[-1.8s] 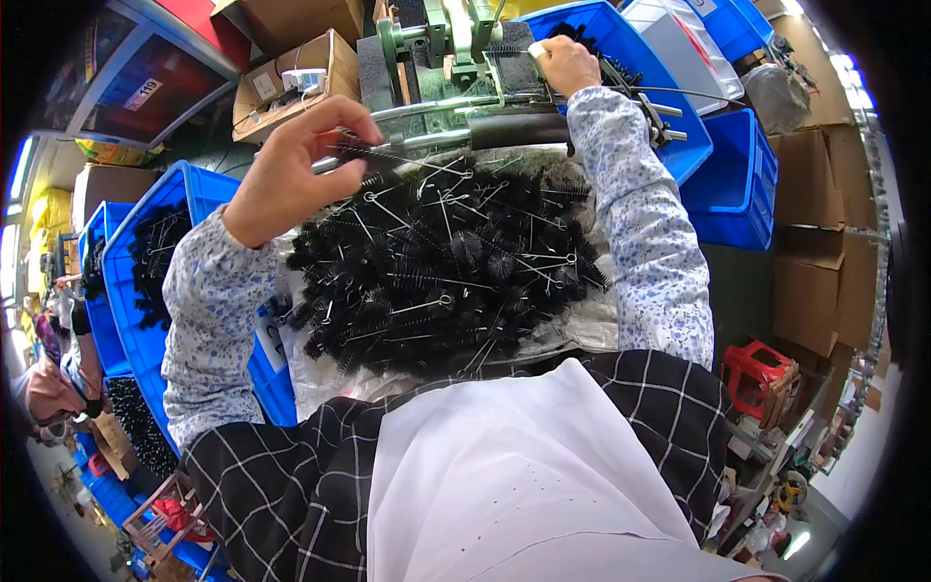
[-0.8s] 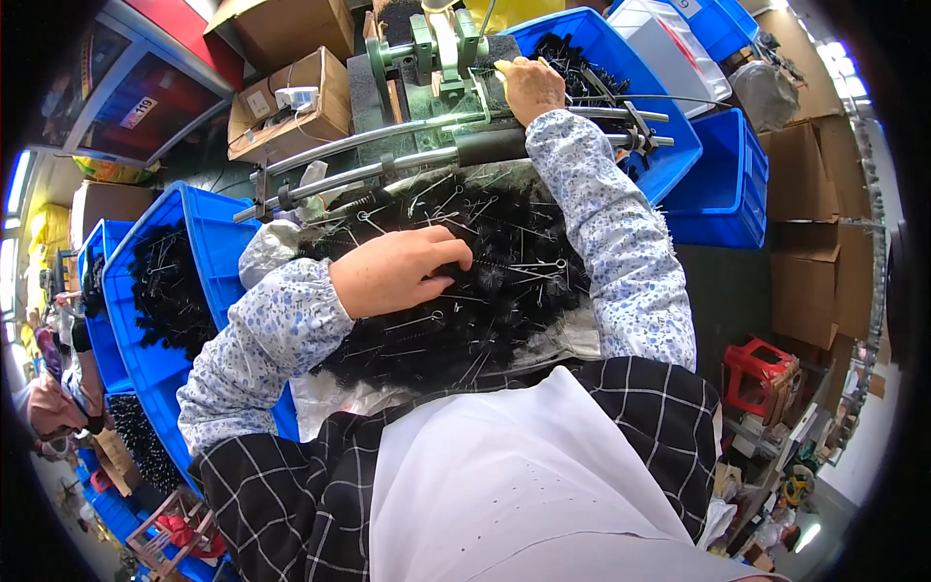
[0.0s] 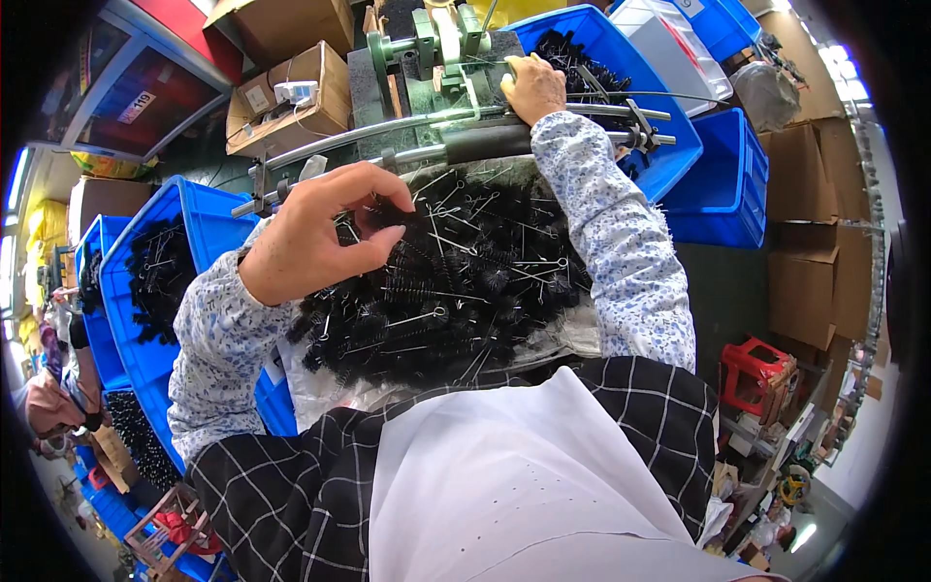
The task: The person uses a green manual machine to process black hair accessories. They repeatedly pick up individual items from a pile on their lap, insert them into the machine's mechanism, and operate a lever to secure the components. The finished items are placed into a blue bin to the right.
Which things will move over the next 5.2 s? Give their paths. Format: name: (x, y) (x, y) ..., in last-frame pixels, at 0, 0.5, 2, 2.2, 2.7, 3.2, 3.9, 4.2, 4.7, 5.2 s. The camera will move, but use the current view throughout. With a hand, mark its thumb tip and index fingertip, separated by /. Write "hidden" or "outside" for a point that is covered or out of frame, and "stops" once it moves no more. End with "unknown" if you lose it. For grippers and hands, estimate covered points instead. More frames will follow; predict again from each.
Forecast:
sliding machine lever with black grip: (487, 144) (485, 142) (500, 142) (501, 143) (443, 146) (511, 139) (502, 141) (502, 141) (502, 141) (458, 145)
black wire-handled brush: (390, 214) (409, 187) (485, 58) (504, 62) (452, 64) (509, 63) hidden hidden hidden hidden
black wire-handled brush: hidden hidden (485, 257) (463, 237) (460, 228) (437, 158) (497, 66) (489, 64) (488, 58) (465, 64)
left hand: (380, 235)/(398, 205) (385, 200)/(402, 172) (469, 268)/(489, 246) (454, 256)/(468, 229) (451, 252)/(464, 216) (442, 178)/(443, 146) (422, 242)/(434, 205) (414, 272)/(437, 252) (422, 293)/(447, 274) (393, 268)/(422, 255)
right hand: (505, 79)/(509, 66) (502, 73)/(508, 68) (500, 65)/(489, 58) (511, 76)/(526, 56) (464, 78)/(471, 72) (535, 57)/(530, 55) (509, 74)/(506, 65) (506, 70)/(499, 62) (502, 67)/(493, 55) (481, 78)/(484, 65)

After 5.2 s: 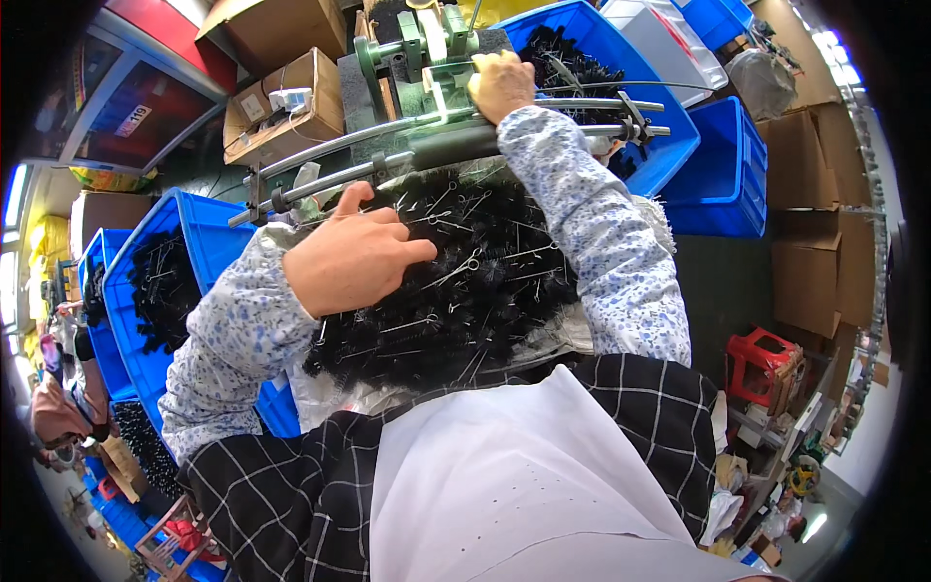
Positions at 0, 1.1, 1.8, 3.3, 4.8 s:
sliding machine lever with black grip: (454, 145) hidden (492, 139) (431, 148) (493, 141)
black wire-handled brush: hidden (451, 194) (479, 58) (434, 68) hidden
black wire-handled brush: hidden hidden hidden (403, 207) (419, 178)
left hand: (389, 270)/(417, 256) (448, 228)/(438, 182) (414, 298)/(429, 265) (409, 218)/(414, 187) (401, 195)/(413, 162)
right hand: (473, 78)/(476, 64) (492, 182)/(464, 145) (500, 65)/(491, 55) (456, 78)/(460, 74) (535, 61)/(526, 55)

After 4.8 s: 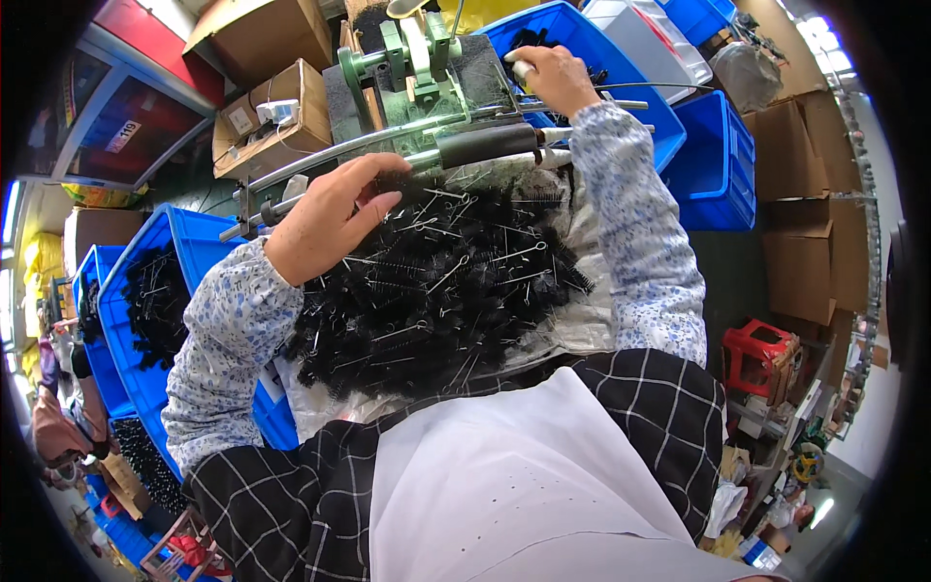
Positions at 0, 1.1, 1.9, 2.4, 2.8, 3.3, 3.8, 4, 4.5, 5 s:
sliding machine lever with black grip: (487, 144) (487, 144) (423, 157) (483, 145) (483, 145) (483, 145) (483, 145) (483, 145) (435, 150) (483, 145)
black wire-handled brush: (407, 185) (461, 71) (424, 74) (474, 66) hidden hidden hidden hidden hidden hidden
black wire-handled brush: hidden hidden hidden (384, 277) (399, 217) (466, 73) (469, 67) (464, 64) (434, 73) (474, 67)
black wire-handled brush: hidden hidden hidden hidden hidden hidden hidden (403, 219) (384, 196) (375, 168)
left hand: (390, 202)/(400, 168) (387, 304)/(401, 266) (384, 311)/(409, 281) (353, 293)/(375, 268) (373, 234)/(389, 200) (397, 294)/(409, 262) (396, 279)/(410, 249) (396, 236)/(409, 203) (381, 213)/(386, 177) (359, 188)/(367, 160)
right hand: (520, 64)/(510, 58) (476, 73)/(469, 70) (440, 88)/(448, 80) (496, 62)/(498, 54) (529, 43)/(537, 28) (485, 80)/(482, 77) (484, 74)/(478, 64) (479, 75)/(475, 61) (452, 85)/(458, 78) (498, 64)/(498, 60)

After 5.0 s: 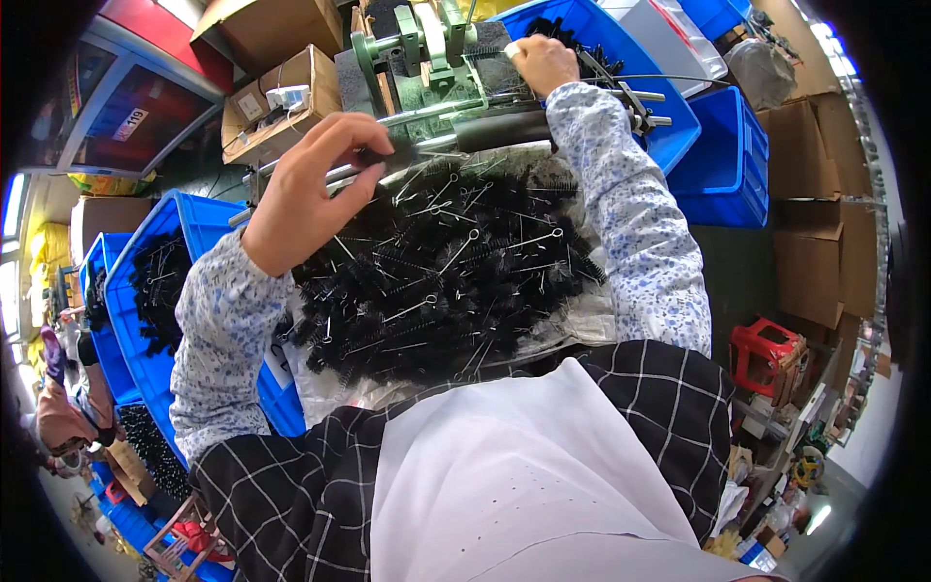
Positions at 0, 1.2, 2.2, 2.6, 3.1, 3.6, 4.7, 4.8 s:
sliding machine lever with black grip: (502, 131) (502, 131) (467, 130) (511, 126) (511, 126) (511, 126) (511, 126) (491, 130)
black wire-handled brush: (390, 153) (479, 56) (461, 57) (494, 53) hidden hidden hidden hidden
black wire-handled brush: hidden hidden hidden (404, 177) (429, 137) (484, 55) (482, 49) (491, 53)
left hand: (374, 172)/(382, 144) (419, 194)/(414, 181) (387, 175)/(401, 160) (393, 185)/(405, 167) (418, 154)/(415, 116) (381, 247)/(386, 219) (397, 195)/(394, 173) (385, 188)/(384, 168)
right hand: (513, 51)/(514, 47) (493, 59)/(486, 50) (473, 69)/(479, 59) (526, 49)/(519, 46) (434, 145)/(429, 132) (503, 56)/(501, 54) (501, 61)/(505, 47) (506, 65)/(516, 51)

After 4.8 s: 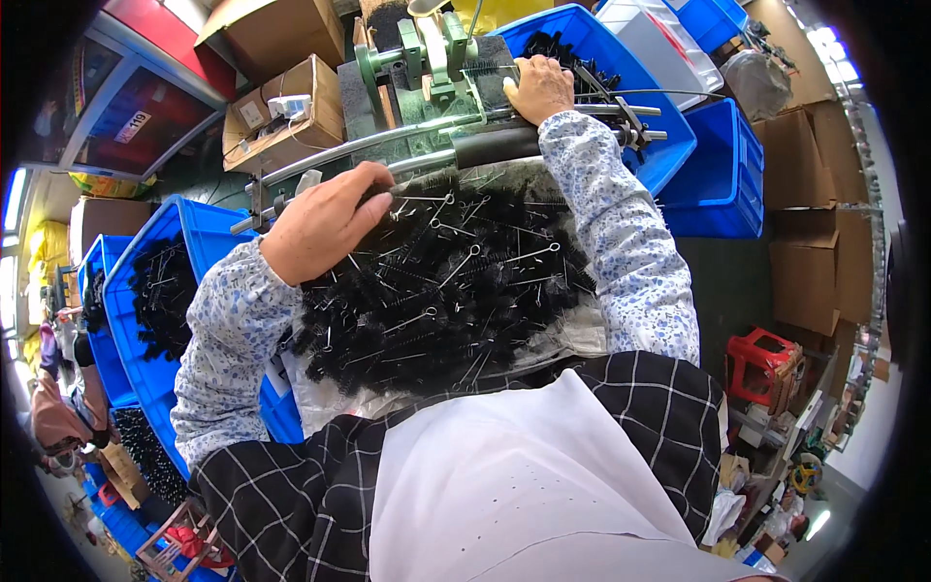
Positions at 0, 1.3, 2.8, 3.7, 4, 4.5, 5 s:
sliding machine lever with black grip: (496, 147) (498, 146) (498, 146) (498, 146) (498, 146) (498, 146) (448, 154)
black wire-handled brush: (493, 67) (601, 6) hidden hidden hidden hidden hidden
black wire-handled brush: hidden hidden (129, 309) (492, 65) (484, 68) (476, 64) (448, 75)
black wire-handled brush: hidden hidden hidden hidden hidden (398, 269) (374, 232)
left hand: (389, 201)/(388, 181) (165, 321)/(163, 307) (133, 309)/(131, 288) (409, 271)/(415, 230) (411, 283)/(416, 239) (401, 284)/(415, 257) (375, 245)/(376, 211)
right hand: (508, 80)/(517, 65) (631, 60)/(626, 46) (664, 155)/(672, 160) (508, 73)/(503, 66) (500, 74)/(497, 68) (495, 76)/(489, 60) (468, 85)/(472, 78)

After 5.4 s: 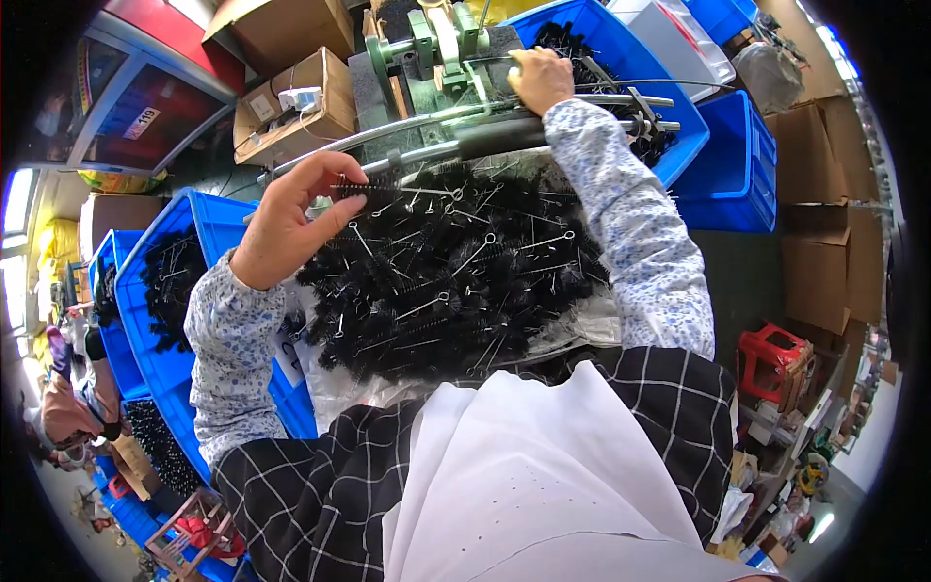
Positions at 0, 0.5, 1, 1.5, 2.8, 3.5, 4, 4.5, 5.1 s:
sliding machine lever with black grip: (500, 137) (510, 136) (510, 136) (510, 136) (510, 136) (510, 136) (510, 136) (513, 134) (462, 140)
black wire-handled brush: (387, 188) (436, 149) (497, 59) (488, 62) (508, 58) hidden hidden hidden hidden
black wire-handled brush: hidden hidden hidden (412, 230) (416, 161) (495, 65) (490, 60) (504, 58) (455, 64)
black wire-handled brush: hidden hidden hidden hidden hidden hidden (460, 216) (391, 181) (424, 149)
left hand: (359, 203)/(360, 175) (431, 163)/(430, 140) (431, 254)/(436, 221) (409, 240)/(417, 219) (407, 176)/(406, 145) (433, 186)/(451, 149) (447, 226)/(466, 210) (390, 204)/(403, 162) (409, 167)/(421, 133)
right hand: (509, 67)/(513, 59) (567, 34)/(569, 23) (515, 63)/(507, 58) (504, 65)/(498, 58) (531, 51)/(526, 47) (512, 78)/(504, 67) (507, 64)/(500, 56) (518, 71)/(524, 53) (477, 72)/(482, 69)

